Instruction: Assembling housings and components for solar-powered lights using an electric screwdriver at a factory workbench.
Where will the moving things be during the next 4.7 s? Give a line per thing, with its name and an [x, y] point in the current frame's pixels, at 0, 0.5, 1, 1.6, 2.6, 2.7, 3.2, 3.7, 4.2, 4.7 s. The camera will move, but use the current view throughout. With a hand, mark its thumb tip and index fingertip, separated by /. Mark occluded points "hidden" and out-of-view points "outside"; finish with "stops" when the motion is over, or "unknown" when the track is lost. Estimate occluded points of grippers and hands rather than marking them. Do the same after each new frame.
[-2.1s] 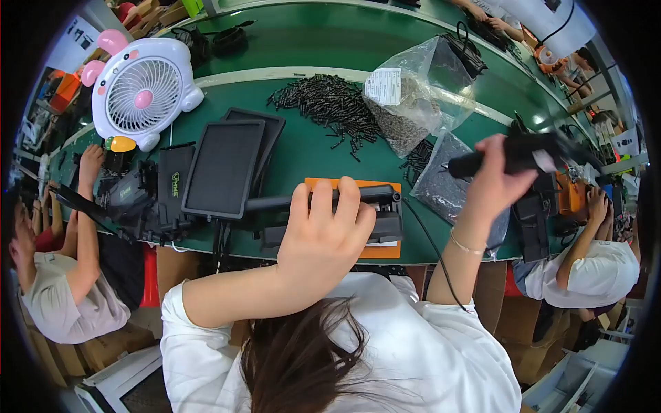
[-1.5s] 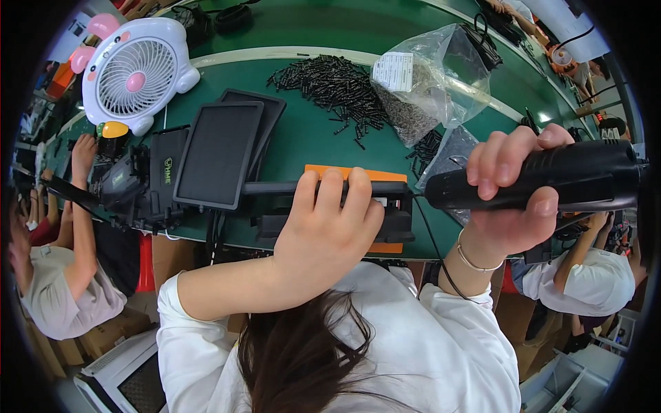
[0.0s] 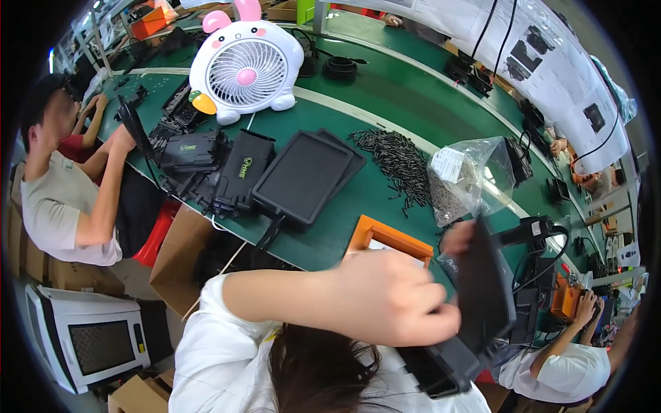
black solar light assembly: [465, 320] [431, 307] [398, 67] [515, 166] stops
black solar panel with cable: [303, 176] [303, 176] [303, 176] [367, 189] [392, 238] [407, 232] [412, 237] [407, 246] [399, 252] [397, 257]
black plastic light housing: [244, 170] [244, 170] [244, 170] [244, 170] [339, 288] [382, 271] [428, 275] [409, 272] stops
left hand: [419, 315]/[430, 311] [395, 283]/[399, 273] [263, 192]/[251, 191] [347, 306]/[373, 284] [301, 267]/[297, 227] [357, 258]/[361, 238] [406, 229]/[412, 219] [394, 227]/[406, 228] [389, 204]/[394, 201] [391, 211]/[395, 208]
right hand: [483, 229]/[461, 240] [445, 201]/[390, 182] [410, 82]/[397, 87] [410, 237]/[415, 212] [416, 357]/[473, 277] [388, 349]/[461, 261] [432, 288]/[466, 275] [423, 276]/[445, 262] [421, 279]/[437, 256] [411, 280]/[432, 255]

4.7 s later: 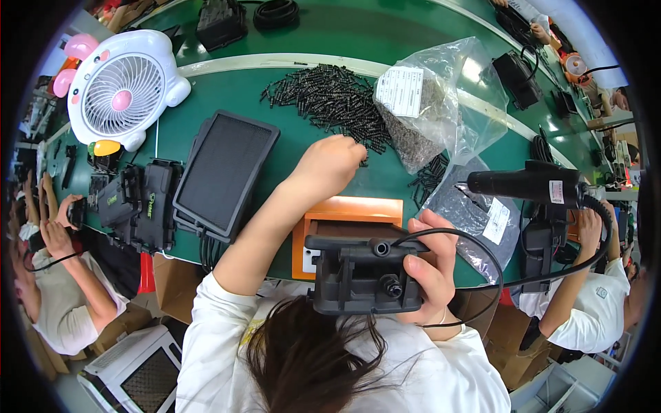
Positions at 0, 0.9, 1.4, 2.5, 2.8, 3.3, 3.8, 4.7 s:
black electric screwdriver: [527, 185] [527, 185] [523, 167] [587, 252] [577, 286] [535, 344] [552, 327] [542, 223]
black solar panel with cable: [362, 243] [359, 245] [357, 246] [351, 251] [357, 251] [356, 248] [348, 251] [348, 223]
black plastic light housing: [367, 279] [410, 300] [365, 277] [371, 279] [376, 276] [382, 272] [378, 271] [373, 240]
left hand: [354, 165]/[358, 161] [370, 268]/[375, 257] [366, 250]/[382, 203] [382, 254]/[385, 211] [380, 253]/[387, 210] [390, 249]/[396, 206] [392, 244]/[383, 209] [350, 239]/[353, 221]
right hand: [379, 280]/[398, 259] [385, 282]/[399, 246] [495, 137]/[532, 135] unknown

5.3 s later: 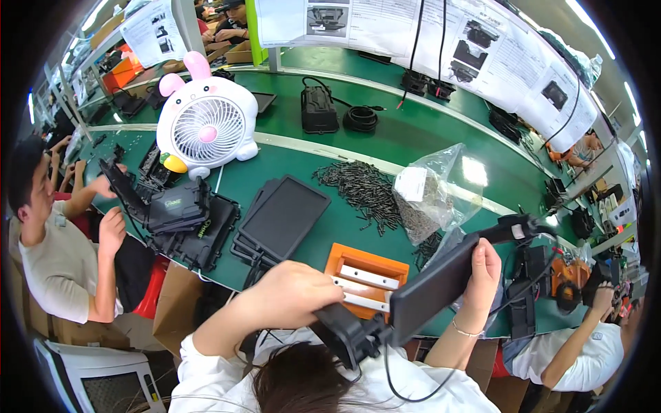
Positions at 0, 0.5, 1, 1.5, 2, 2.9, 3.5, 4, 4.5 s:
black solar panel with cable: [434, 289] [377, 300] [376, 236] [369, 255] [359, 70] [353, 76] stops
black plastic light housing: [346, 332] [401, 368] [388, 268] [373, 288] [354, 85] stops
black solar panel with cable: [286, 216] [286, 216] [286, 216] [286, 216] [286, 216] [337, 194] [376, 255] [367, 246] [374, 248]
black plastic light housing: hidden hidden hidden hidden hidden hidden [184, 191] [352, 306] [376, 275]
left hand: [323, 311]/[328, 302] [369, 347]/[374, 332] [374, 279]/[323, 207] [365, 289]/[311, 229] [267, 273]/[246, 261] [248, 240]/[240, 222] [173, 191]/[167, 188] [333, 280]/[330, 274] [351, 237]/[360, 239]
right hand: [479, 243]/[465, 241] [326, 277]/[303, 272] [378, 269]/[431, 212] [386, 276]/[405, 227] [378, 86]/[356, 96] [363, 212]/[353, 198] [403, 265]/[408, 250] [356, 311]/[366, 275] [407, 288]/[397, 252]

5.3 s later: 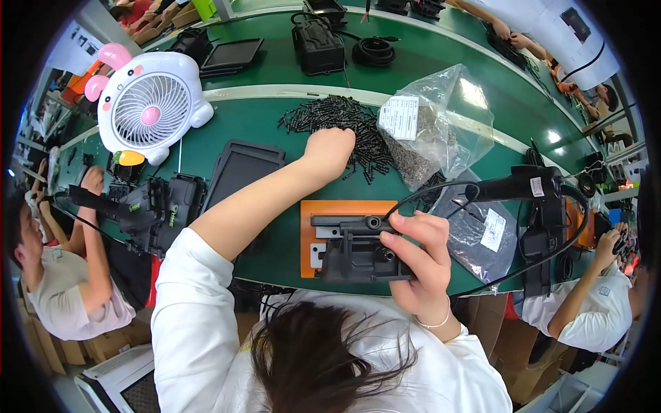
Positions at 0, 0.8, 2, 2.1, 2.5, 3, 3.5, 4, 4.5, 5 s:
black electric screwdriver: [516, 186] [516, 186] [507, 188] [504, 181] [540, 215] [479, 187] [458, 181] [530, 221] [510, 211] [512, 183]
black solar panel with cable: [351, 222] [349, 224] [360, 221] [360, 220] [359, 224] [367, 221] [371, 220] [375, 211] [358, 210] [428, 273]
black plastic light housing: [364, 256] [360, 257] [370, 253] [372, 250] [377, 255] [383, 251] [396, 242] [388, 236] [379, 233] [412, 336]
left hand: [337, 148]/[341, 144] [337, 149]/[338, 146] [366, 232]/[369, 190] [367, 229]/[366, 193] [374, 234]/[367, 206] [385, 226]/[374, 204] [391, 226]/[378, 205] [382, 217]/[376, 181] [355, 256]/[352, 227] [375, 305]/[379, 298]
right hand: [389, 261]/[382, 238] [387, 259]/[379, 237] [489, 187]/[538, 186] [481, 167]/[526, 162] unknown

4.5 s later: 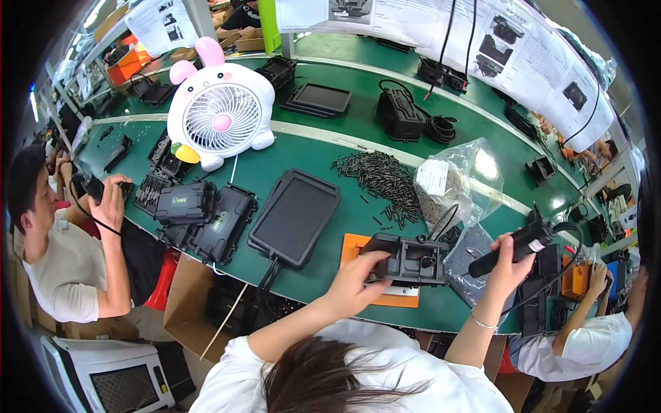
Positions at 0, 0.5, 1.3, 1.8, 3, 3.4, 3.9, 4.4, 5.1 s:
black electric screwdriver: [512, 248] [515, 226] [499, 224] [521, 250] [505, 254] [543, 254] [485, 235] stops
black solar panel with cable: [395, 244] [452, 292] [346, 253] [361, 248] [362, 253] [382, 232] [473, 298] [373, 215] [368, 74]
black plastic light housing: [408, 265] [435, 349] [350, 288] [359, 271] [360, 275] [379, 268] [415, 372] [368, 256] [367, 84]
left hand: [385, 284]/[387, 259] [410, 315]/[416, 306] [368, 284]/[371, 273] [385, 273]/[390, 268] [391, 275]/[390, 270] [411, 265]/[415, 257] [388, 343]/[392, 339] [318, 236]/[323, 223] [294, 297]/[272, 269]
right hand: [508, 237]/[517, 231] [440, 261]/[429, 264] [483, 226]/[530, 224] [532, 262]/[546, 212] [512, 241]/[523, 232] [560, 255]/[571, 246] [484, 228]/[466, 237] [416, 266]/[374, 196] [334, 87]/[335, 90]

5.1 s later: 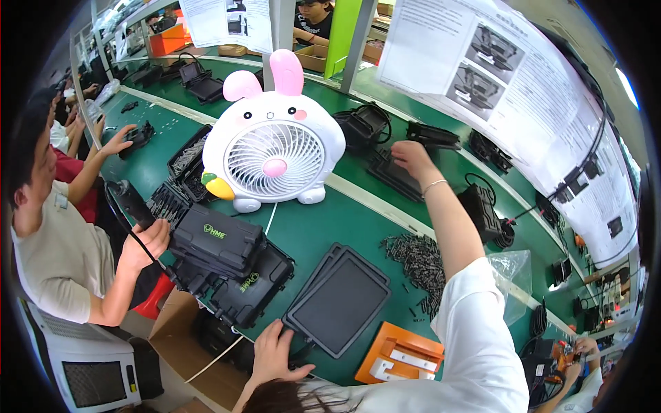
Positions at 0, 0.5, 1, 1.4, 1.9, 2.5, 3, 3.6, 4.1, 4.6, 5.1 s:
bunch of black solar panels with cables: [398, 173] [411, 171] [459, 164] [474, 319] [438, 403] [380, 359] [340, 341] [344, 337] [350, 325] [353, 339] [353, 339]
stack of black solar panels: [339, 299] [339, 299] [339, 299] [339, 299] [339, 299] [339, 299] [312, 280] stops
left hand: [308, 363]/[291, 333] [302, 357]/[294, 344] [302, 357]/[277, 322] [380, 353]/[363, 305] [405, 387]/[414, 365] [308, 342]/[287, 322] [276, 321]/[268, 314] [327, 374]/[315, 352] [316, 358]/[318, 343] [309, 364]/[300, 364] [266, 291]/[263, 280]
right hand: [393, 144]/[390, 144] [370, 158]/[370, 148] [485, 118]/[488, 108] [525, 253]/[521, 248] outside/[532, 391] [398, 354]/[386, 350] [361, 340]/[343, 331] [365, 352]/[354, 327] [412, 386]/[414, 377] [401, 382]/[404, 368] [468, 367]/[483, 357]

